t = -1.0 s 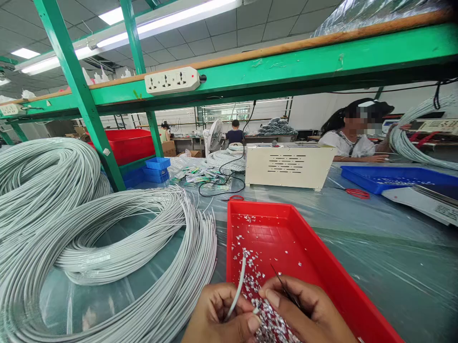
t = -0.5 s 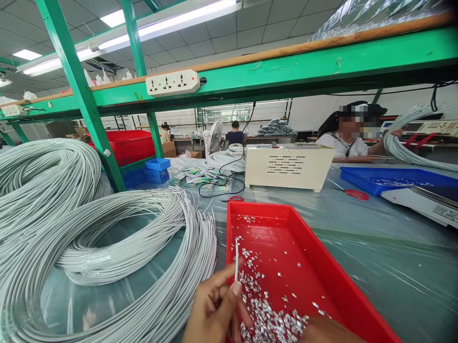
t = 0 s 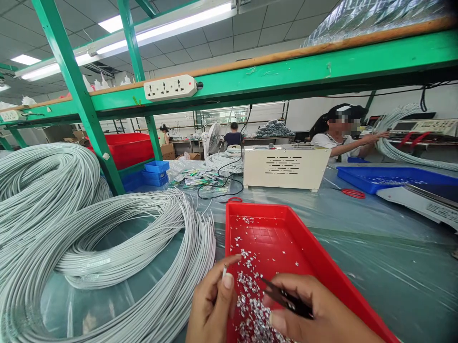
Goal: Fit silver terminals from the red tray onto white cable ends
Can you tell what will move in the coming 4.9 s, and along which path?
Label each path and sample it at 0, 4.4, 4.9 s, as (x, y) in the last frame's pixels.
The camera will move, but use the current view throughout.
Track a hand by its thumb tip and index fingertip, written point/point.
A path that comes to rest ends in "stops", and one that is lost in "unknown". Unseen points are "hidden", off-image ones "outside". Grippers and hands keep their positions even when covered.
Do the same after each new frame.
black snips: (288, 299) hidden (274, 291)
single white cable: (225, 274) (257, 323) (261, 309)
left hand: (230, 267)/(240, 265) (257, 324)/(271, 319) (259, 308)/(264, 304)

